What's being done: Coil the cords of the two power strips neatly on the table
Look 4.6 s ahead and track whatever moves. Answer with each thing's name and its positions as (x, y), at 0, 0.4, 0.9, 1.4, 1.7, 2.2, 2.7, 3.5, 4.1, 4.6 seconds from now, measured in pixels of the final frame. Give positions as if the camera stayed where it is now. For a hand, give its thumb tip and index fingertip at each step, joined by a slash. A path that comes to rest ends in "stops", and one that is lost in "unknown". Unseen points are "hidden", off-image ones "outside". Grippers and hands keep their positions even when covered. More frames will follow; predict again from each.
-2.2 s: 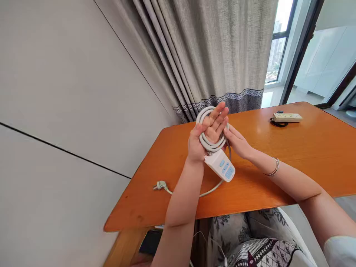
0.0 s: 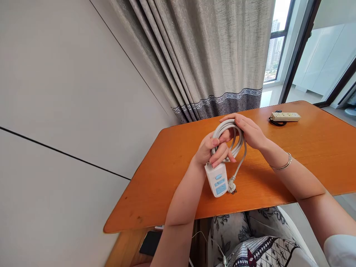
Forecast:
white power strip with blue sockets and white cord: (217, 179) (217, 174) (222, 171) (209, 156) (208, 153) (218, 165) (218, 174) (225, 165) (222, 155) (230, 159)
left hand: (220, 139)/(217, 143) (215, 130)/(213, 137) (208, 120)/(220, 134) (200, 125)/(203, 119) (219, 126)/(210, 107) (223, 130)/(233, 122) (241, 146)/(237, 138) (222, 117)/(224, 121) (221, 115)/(227, 119) (219, 113)/(229, 116)
right hand: (233, 115)/(219, 125) (228, 110)/(231, 130) (229, 117)/(222, 117) (215, 155)/(209, 149) (226, 150)/(218, 146) (222, 142)/(218, 135) (228, 140)/(221, 115) (237, 101)/(235, 123) (235, 104)/(238, 123) (235, 104)/(239, 123)

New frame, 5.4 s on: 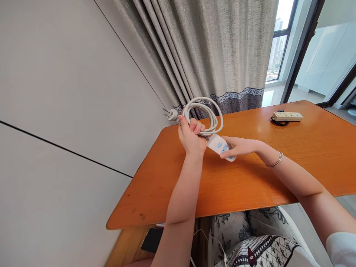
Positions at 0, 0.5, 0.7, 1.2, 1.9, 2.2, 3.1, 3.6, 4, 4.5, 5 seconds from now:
white power strip with blue sockets and white cord: (221, 147) (219, 133) (222, 126) (230, 122) (229, 122) (235, 113) (229, 113) (227, 116) (226, 118) (228, 116) (225, 122)
left hand: (177, 110)/(189, 120) (188, 107)/(191, 112) (192, 107)/(195, 122) (209, 114)/(209, 128) (213, 115)/(222, 116) (213, 114)/(220, 113) (215, 124)/(211, 127) (199, 117)/(212, 125) (205, 118)/(211, 125) (203, 118)/(213, 120) (202, 114)/(216, 116)
right hand: (218, 158)/(215, 147) (226, 134)/(220, 125) (225, 131)/(228, 106) (237, 112)/(224, 119) (235, 110)/(228, 118) (245, 105)/(236, 108) (237, 111)/(232, 113) (235, 116)/(232, 115) (234, 117)/(232, 116) (236, 114)/(234, 113) (233, 117)/(229, 118)

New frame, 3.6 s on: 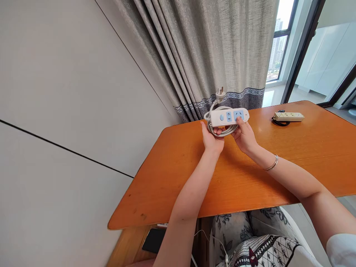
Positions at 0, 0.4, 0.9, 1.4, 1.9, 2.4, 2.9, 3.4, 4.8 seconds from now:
left hand: (201, 117)/(213, 125) (206, 118)/(212, 125) (204, 118)/(214, 120) (203, 114)/(217, 116) (207, 115)/(221, 113) (205, 115)/(219, 115) (210, 118)/(221, 115) (211, 118)/(220, 123) (232, 140)/(215, 109)
right hand: (237, 116)/(233, 115) (235, 117)/(233, 116) (238, 114)/(236, 114) (235, 117)/(231, 118) (234, 118)/(232, 118) (235, 115)/(232, 116) (242, 108)/(239, 109) (241, 109)/(236, 110) (240, 111)/(236, 111)

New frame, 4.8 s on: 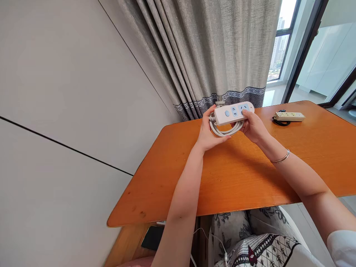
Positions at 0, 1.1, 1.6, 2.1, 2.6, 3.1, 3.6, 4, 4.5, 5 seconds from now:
white power strip with blue sockets and white cord: (234, 112) (313, 139) stops
left hand: (232, 139)/(216, 108) (237, 136)/(230, 117) (237, 139)/(234, 122) (238, 141)/(236, 125) (228, 148)/(226, 140) (227, 151)/(226, 145) stops
right hand: (240, 110)/(237, 110) (318, 140)/(319, 139) unknown

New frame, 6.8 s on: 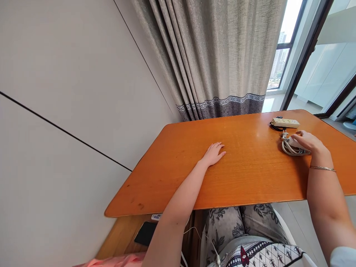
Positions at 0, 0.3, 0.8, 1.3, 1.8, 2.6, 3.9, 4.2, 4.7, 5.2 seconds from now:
white power strip with blue sockets and white cord: (301, 143) (300, 144) (272, 148) (252, 154) (255, 153) (258, 150) (265, 145) (274, 140) (308, 145) (322, 147)
left hand: (225, 152)/(225, 147) (226, 152)/(225, 146) (226, 152)/(225, 146) (239, 153)/(233, 141) (221, 148)/(222, 144) (167, 145)/(164, 144) (203, 131)/(201, 136) (166, 134)/(170, 140) (156, 143)/(159, 144) (161, 150)/(154, 149)
right hand: (294, 134)/(296, 134) (284, 144)/(288, 143) (261, 149)/(261, 141) (245, 143)/(247, 147) (248, 140)/(250, 144) (248, 144)/(251, 142) (256, 140)/(260, 135) (267, 141)/(271, 134) (297, 142)/(297, 136) (306, 139)/(307, 135)

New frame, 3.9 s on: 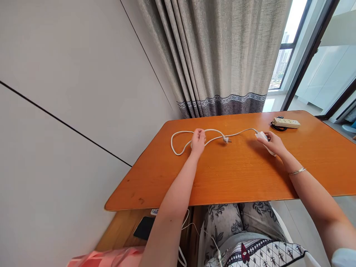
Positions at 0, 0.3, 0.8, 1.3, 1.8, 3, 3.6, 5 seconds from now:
white power strip with blue sockets and white cord: (266, 143) (277, 138) (310, 143) (324, 146) (312, 136) stops
cream power strip with black cord: (286, 122) (286, 122) (286, 122) (286, 122) (286, 122) (285, 126) (272, 128) (264, 132)
left hand: (205, 128)/(202, 134) (166, 130)/(170, 137) (156, 139)/(160, 141) (161, 147)/(154, 146) (201, 139)/(201, 133) (196, 139)/(197, 138) (222, 143)/(223, 140) (243, 162)/(240, 143)
right hand: (257, 139)/(260, 134) (268, 141)/(272, 133) (297, 142)/(297, 137) (305, 139)/(307, 136) (284, 138)/(292, 133) (271, 129)/(274, 129) (249, 131)/(249, 132) (255, 137)/(253, 126)

